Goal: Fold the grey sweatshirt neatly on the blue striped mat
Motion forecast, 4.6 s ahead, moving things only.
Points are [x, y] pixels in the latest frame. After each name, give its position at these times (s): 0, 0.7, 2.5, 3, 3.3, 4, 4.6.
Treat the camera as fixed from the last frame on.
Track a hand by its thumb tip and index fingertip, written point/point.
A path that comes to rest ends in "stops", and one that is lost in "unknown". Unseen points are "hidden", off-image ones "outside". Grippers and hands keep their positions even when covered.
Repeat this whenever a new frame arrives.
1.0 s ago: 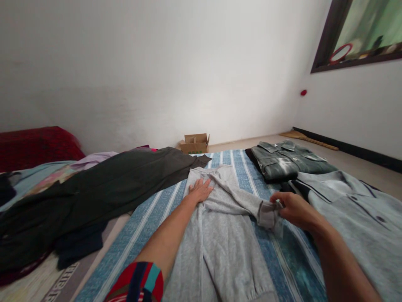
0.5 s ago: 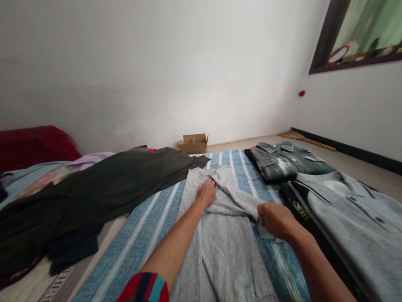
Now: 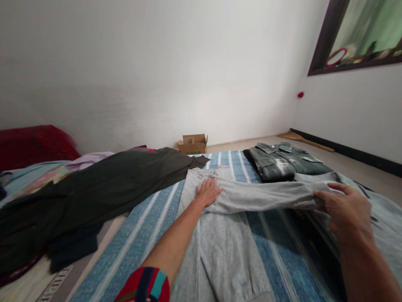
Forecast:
left hand: [221, 187]/[215, 180] [218, 208]/[220, 199] unknown

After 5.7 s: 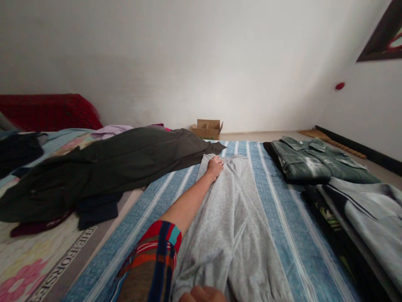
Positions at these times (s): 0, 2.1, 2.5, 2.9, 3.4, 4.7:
grey sweatshirt: hidden [227, 215] [228, 223] [230, 242] [230, 245] [230, 248]

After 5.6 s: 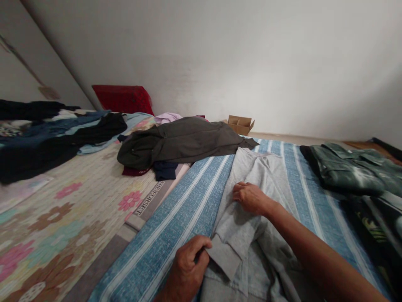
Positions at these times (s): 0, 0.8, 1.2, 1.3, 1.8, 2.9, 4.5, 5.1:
grey sweatshirt: [258, 220] [255, 215] [255, 213] [256, 214] [257, 216] [255, 201] [256, 196] [252, 197]
left hand: [206, 250]/[212, 253] [214, 227]/[209, 231] [215, 228]/[211, 231] [216, 229]/[211, 231] [214, 228]/[211, 230] [244, 168]/[244, 169] [255, 155]/[254, 150] [254, 154]/[254, 150]
right hand: [239, 199]/[238, 205] [233, 190]/[231, 193] [266, 206]/[263, 210] [266, 214]/[266, 222] [260, 232]/[264, 241] [258, 235]/[263, 238] [251, 237]/[258, 234] [277, 199]/[275, 193]

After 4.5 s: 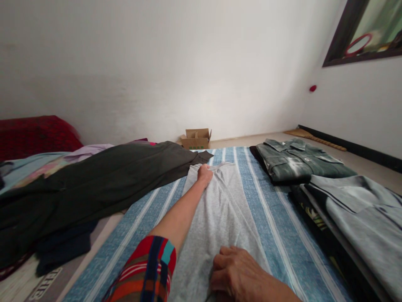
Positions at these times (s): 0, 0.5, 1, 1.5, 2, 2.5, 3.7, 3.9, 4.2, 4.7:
grey sweatshirt: [219, 228] [216, 229] [211, 231] [212, 236] [218, 251] [219, 264] [221, 264] [221, 261] [219, 259] [218, 259]
right hand: outside/[222, 299] [238, 226]/[235, 217] [237, 234]/[224, 230] [240, 235]/[227, 229] [243, 237]/[229, 229] [243, 237]/[231, 228] [226, 200]/[230, 204] [227, 200]/[231, 203] [224, 197]/[230, 200] [221, 188]/[226, 190]

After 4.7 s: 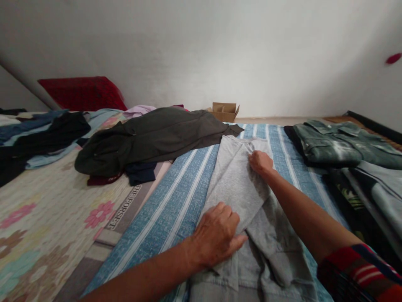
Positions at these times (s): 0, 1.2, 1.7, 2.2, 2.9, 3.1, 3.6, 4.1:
grey sweatshirt: [244, 204] [245, 207] [246, 210] [247, 209] [244, 201] [242, 197] [237, 189] [240, 193]
left hand: [242, 235]/[233, 229] [213, 277]/[229, 243] [205, 270]/[228, 243] unknown
right hand: [250, 156]/[253, 159] [246, 232]/[249, 241] [253, 230]/[254, 241] [258, 234]/[257, 243] [250, 232]/[253, 239] [249, 201]/[244, 204] [240, 185]/[244, 169] [241, 184]/[246, 169]

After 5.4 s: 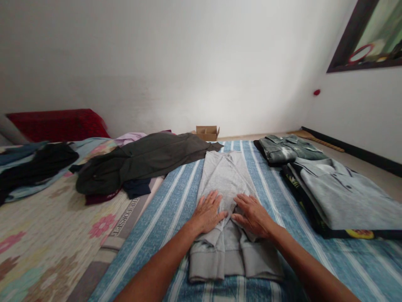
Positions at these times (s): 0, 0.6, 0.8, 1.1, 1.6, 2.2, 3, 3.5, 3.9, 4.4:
left hand: [226, 213]/[221, 196] [224, 213]/[220, 196] [224, 213]/[221, 197] [225, 213]/[221, 197] [212, 214]/[217, 205] [186, 247]/[211, 231] [190, 239]/[210, 229] [194, 236]/[210, 224] [197, 238]/[212, 224] [203, 245]/[214, 226]
right hand: [231, 218]/[232, 200] [228, 265]/[225, 234] [229, 271]/[225, 234] [232, 299]/[226, 245] [250, 277]/[231, 251] [253, 279]/[236, 256] [260, 264]/[242, 244] [254, 260]/[244, 240] stops

